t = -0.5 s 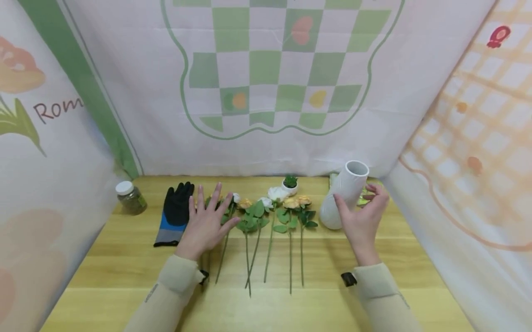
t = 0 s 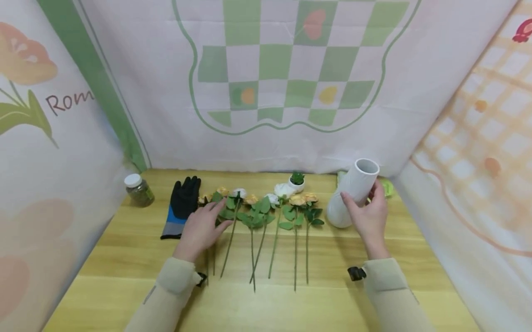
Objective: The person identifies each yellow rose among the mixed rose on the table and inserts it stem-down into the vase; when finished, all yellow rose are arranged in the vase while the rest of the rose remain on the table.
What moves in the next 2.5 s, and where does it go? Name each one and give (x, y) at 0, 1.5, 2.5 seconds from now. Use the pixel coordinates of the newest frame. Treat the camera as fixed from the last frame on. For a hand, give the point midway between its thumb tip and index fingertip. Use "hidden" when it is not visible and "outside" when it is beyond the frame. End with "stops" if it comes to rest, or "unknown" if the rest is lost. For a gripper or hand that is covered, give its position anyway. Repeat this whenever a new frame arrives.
yellow rose: (205, 205) (204, 225) (266, 145)
left hand: (239, 210) (213, 228) (284, 146)

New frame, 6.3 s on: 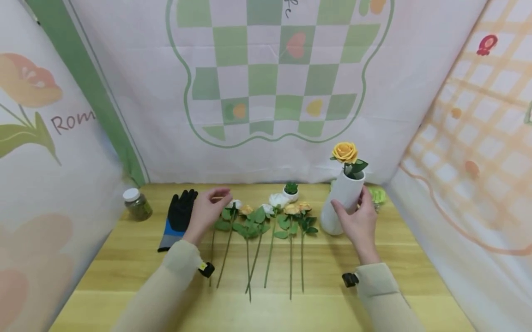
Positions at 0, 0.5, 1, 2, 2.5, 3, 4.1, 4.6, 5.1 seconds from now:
yellow rose: (213, 242) (213, 242) (215, 233) (219, 199) (253, 157) (289, 135) (326, 136) (329, 146) (331, 154)
left hand: (244, 192) (227, 220) (227, 226) (233, 193) (268, 155) (303, 131) (342, 135) (345, 148) (350, 154)

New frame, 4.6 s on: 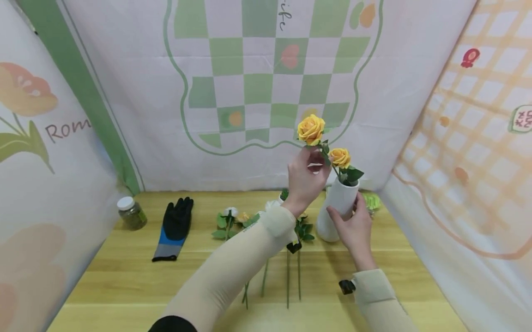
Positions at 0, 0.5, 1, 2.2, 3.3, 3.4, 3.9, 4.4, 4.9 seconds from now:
yellow rose: (324, 153) (325, 161) (335, 164) stops
yellow rose: (288, 254) (288, 254) (288, 254) (288, 254) (291, 247) (290, 247) (292, 239) (289, 210) (279, 157)
left hand: (339, 154) (344, 161) (351, 170) (296, 206) (300, 249) (300, 249) (303, 237) (299, 206) (294, 157)

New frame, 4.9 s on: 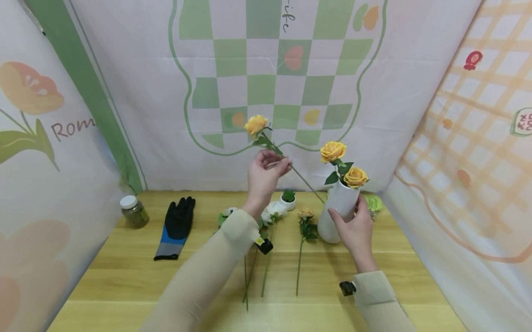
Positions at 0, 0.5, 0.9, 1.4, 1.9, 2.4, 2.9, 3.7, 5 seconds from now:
yellow rose: (282, 157) (303, 137) (322, 142) (321, 151) (326, 153) (337, 158) stops
left hand: (296, 158) (318, 141) (336, 152) (337, 162) (344, 168) (350, 176) (349, 175) (318, 203) (314, 248)

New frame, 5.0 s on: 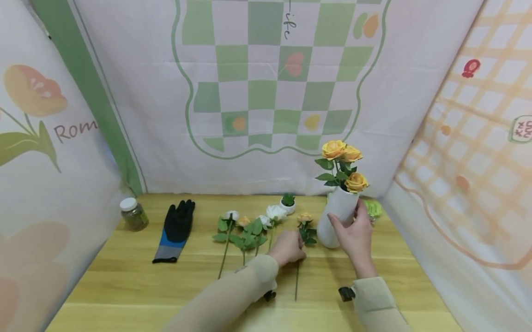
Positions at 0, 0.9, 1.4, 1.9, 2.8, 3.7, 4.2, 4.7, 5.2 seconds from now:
yellow rose: (301, 246) (297, 241) (305, 229) (309, 183) (294, 146) (325, 162) (329, 169) (328, 170) (334, 172)
left hand: (314, 253) (308, 245) (317, 234) (323, 189) (320, 153) (349, 173) (354, 179) stops

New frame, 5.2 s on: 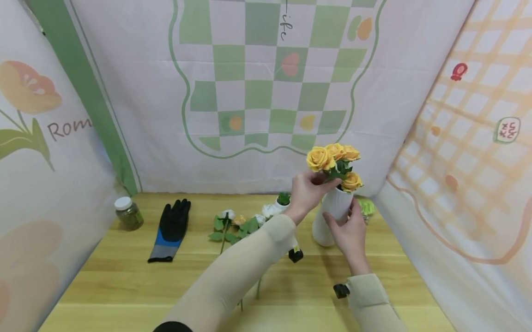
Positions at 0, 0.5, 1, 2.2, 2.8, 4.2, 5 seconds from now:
yellow rose: (239, 230) (239, 230) (239, 230) (239, 230) (242, 263) (246, 234) (282, 162)
left hand: (348, 178) (349, 188) (304, 191) (247, 251) (252, 257) (259, 223) (298, 166)

